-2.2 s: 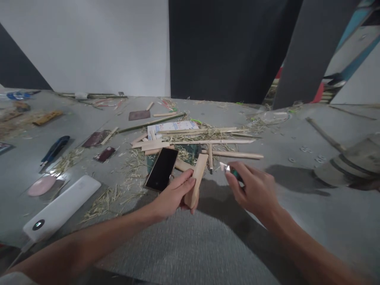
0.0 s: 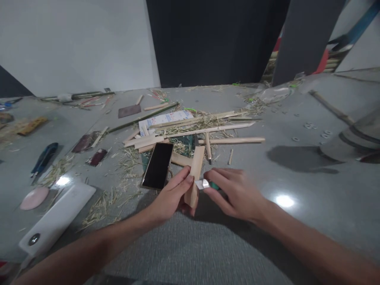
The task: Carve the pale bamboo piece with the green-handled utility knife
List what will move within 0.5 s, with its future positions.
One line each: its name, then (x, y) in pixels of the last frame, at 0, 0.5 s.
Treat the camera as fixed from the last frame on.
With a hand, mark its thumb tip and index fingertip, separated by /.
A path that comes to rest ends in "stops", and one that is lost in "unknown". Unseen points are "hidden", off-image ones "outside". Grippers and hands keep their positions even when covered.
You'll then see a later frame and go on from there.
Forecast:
green-handled utility knife: (213, 185) (222, 180)
left hand: (195, 174)/(199, 179) (200, 184)/(206, 193)
right hand: (205, 188)/(210, 186) (217, 177)/(221, 173)

